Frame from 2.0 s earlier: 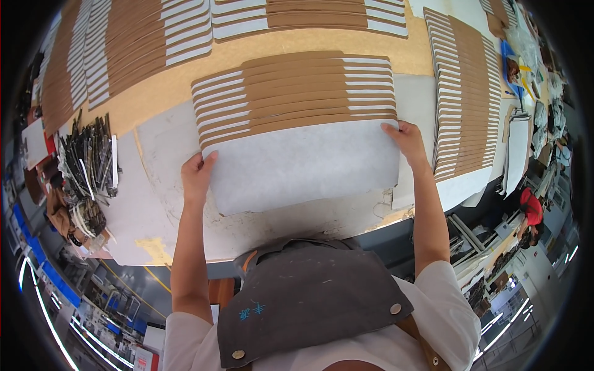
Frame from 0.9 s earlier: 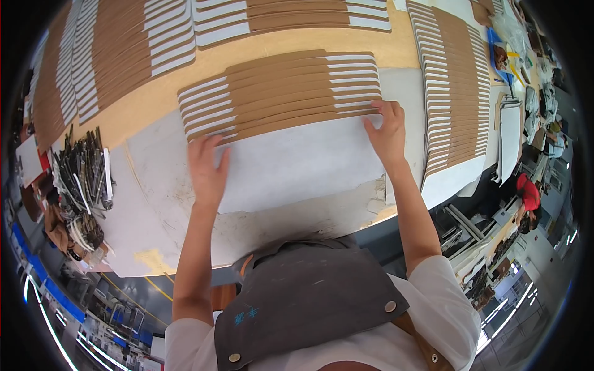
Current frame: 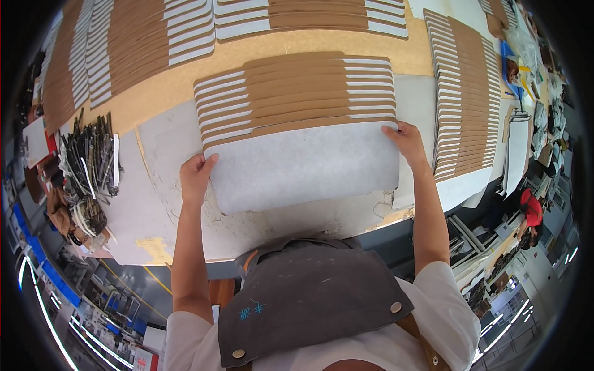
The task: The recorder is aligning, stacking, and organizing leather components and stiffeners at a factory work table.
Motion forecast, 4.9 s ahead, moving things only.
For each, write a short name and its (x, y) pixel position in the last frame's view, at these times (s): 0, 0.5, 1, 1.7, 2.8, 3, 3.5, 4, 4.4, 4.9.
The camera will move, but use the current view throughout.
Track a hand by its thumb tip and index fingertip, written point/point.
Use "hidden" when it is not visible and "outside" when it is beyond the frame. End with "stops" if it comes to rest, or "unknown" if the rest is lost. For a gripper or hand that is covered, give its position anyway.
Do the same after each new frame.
white-backed brown leather panel: (304, 164) (305, 165) (307, 163) (308, 157) (322, 167) stops
gray cloth strip with green and white tags: hidden hidden hidden hidden (539, 72) (539, 72) (539, 72) (539, 72) (533, 62) (544, 123)
left hand: (215, 156)/(209, 170) (215, 154)/(209, 169) (214, 156)/(205, 171) (226, 136)/(226, 116) (412, 232)/(416, 230) (431, 217)/(434, 215) (471, 174)/(474, 170) (491, 147)/(495, 141) (503, 144)/(506, 140) (527, 116)/(529, 111)
right hand: (384, 128)/(383, 126) (384, 129)/(386, 129) (383, 126)/(388, 134) (397, 191)/(399, 188) (411, 254)/(408, 253) (432, 237)/(429, 237) (511, 178)/(507, 176) (526, 83)/(528, 79) (525, 64)/(525, 61) (543, 112)/(541, 107)

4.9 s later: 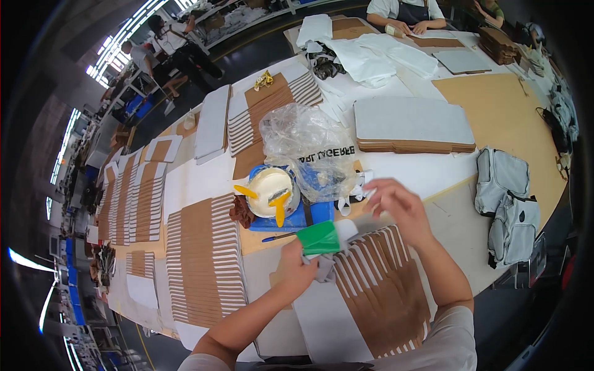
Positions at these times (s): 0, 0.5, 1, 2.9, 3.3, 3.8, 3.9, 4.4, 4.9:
gray cloth strip with green and white tags: (325, 249) (261, 305) (244, 318) (245, 330) (233, 328) (193, 357) (187, 363) outside (166, 370)
thick stack of white-backed leather panels: (413, 124) (414, 122) (422, 119) (417, 123) (432, 116) (354, 78) (232, 180) (137, 347) (145, 347)
left hand: (316, 254)/(317, 241) (247, 298)/(250, 291) (243, 316)/(244, 309) (220, 325)/(225, 322) (213, 322)/(214, 315) (186, 345)/(185, 336) (184, 353)/(183, 347) (164, 355)/(164, 347) (152, 362)/(153, 355)
right hand: (383, 206)/(372, 201) (394, 132)/(389, 143) (394, 129)/(390, 133) (384, 123)/(395, 134) (422, 107)/(427, 112) (464, 53)/(457, 56) unknown

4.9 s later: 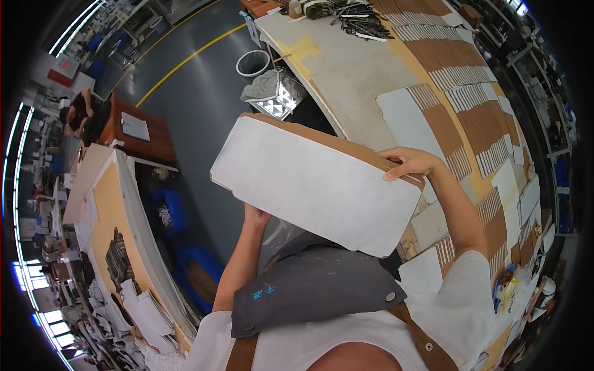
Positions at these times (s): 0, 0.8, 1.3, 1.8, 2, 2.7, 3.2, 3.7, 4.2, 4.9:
gray cloth strip with green and white tags: (281, 232) (267, 98) (304, 18) (345, 44) (338, 16) (330, 23) stops
thick stack of white-backed leather panels: (316, 184) (324, 79) (349, 43) stops
left hand: (252, 180)/(265, 172) (271, 69)/(276, 72) (308, 13)/(312, 16) (340, 40)/(352, 32) (333, 16)/(342, 7) (316, 58)/(323, 50) (323, 62)/(331, 55) (325, 65)/(331, 60) (311, 45)/(309, 44) (310, 51)/(307, 49)
right hand: (386, 182)/(371, 168) (374, 87)/(369, 86) (339, 47)/(357, 43) (355, 35)/(359, 38) (359, 45)/(364, 46) (358, 93)/(369, 85) (361, 91)/(368, 83) (361, 87)/(363, 83) (364, 84)/(367, 88) (363, 86)/(366, 89)

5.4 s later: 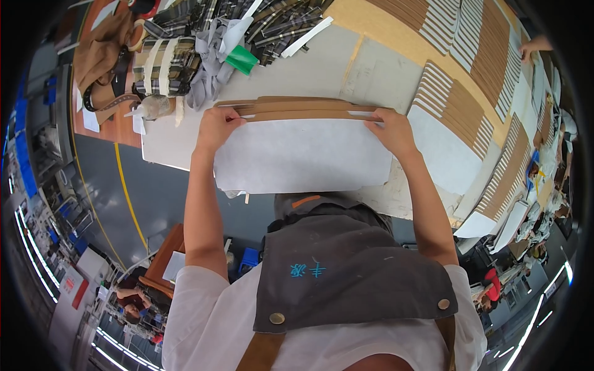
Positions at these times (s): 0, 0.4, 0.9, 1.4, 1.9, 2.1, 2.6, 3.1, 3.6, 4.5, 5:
left hand: (242, 121)/(236, 120) (229, 129)/(222, 125) (247, 124)/(243, 110) (251, 121)/(249, 111) (243, 129)/(241, 128) (218, 127)/(217, 133) (225, 130)/(219, 142) (254, 121)/(251, 108) (246, 123)/(249, 119) (245, 127)/(251, 120) (255, 118)/(257, 104)
right hand: (368, 123)/(374, 120) (382, 123)/(387, 122) (385, 123)/(391, 125) (372, 120)/(375, 107) (353, 121)/(353, 110) (380, 117)/(383, 115) (382, 126)/(387, 129) (383, 125)/(389, 117) (380, 124)/(383, 106) (366, 132)/(358, 113) (362, 127)/(357, 113)

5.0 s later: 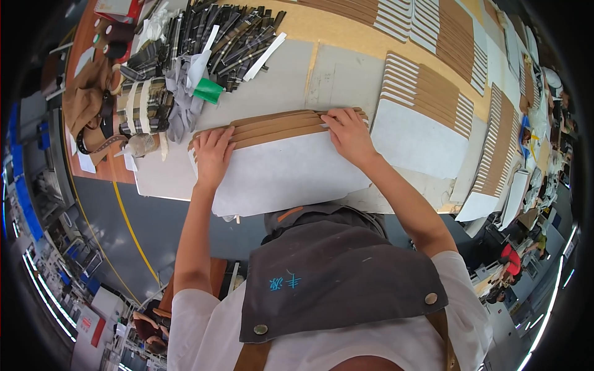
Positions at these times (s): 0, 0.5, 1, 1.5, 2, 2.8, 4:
thick stack of white-backed leather panels: (277, 116) (278, 120) (272, 118) (238, 128) (241, 144) stops
small fanned bunch of white-backed leather panels: (283, 167) (281, 165) (282, 167) (252, 174) (251, 174) (252, 174) (405, 156)
left hand: (231, 143)/(230, 130) (202, 154)/(181, 151) (217, 167)/(208, 160) (188, 181)/(167, 170) (217, 148)/(210, 137) (186, 170)/(182, 166) (356, 121)/(350, 125)
right hand: (334, 132)/(326, 120) (349, 135)/(362, 123) (351, 134)/(361, 132) (315, 142)/(327, 126) (281, 141)/(275, 115) (302, 127)/(309, 122) (448, 154)/(445, 152)

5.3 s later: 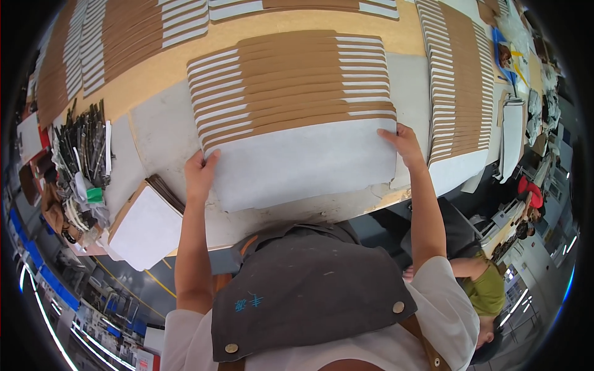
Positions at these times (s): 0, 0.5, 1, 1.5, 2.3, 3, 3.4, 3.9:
left hand: (216, 151)/(216, 156) (217, 151)/(216, 155) (217, 149)/(215, 160) (215, 148)/(217, 155) (261, 129)/(256, 116) (213, 154)/(212, 161) (214, 153)/(211, 162) (213, 154)/(207, 165)
right hand: (381, 131)/(379, 127) (385, 122)/(392, 135) (386, 122)/(390, 133) (388, 123)/(385, 128) (336, 116)/(334, 99) (380, 119)/(380, 116) (378, 119)/(378, 116) (377, 119)/(383, 119)

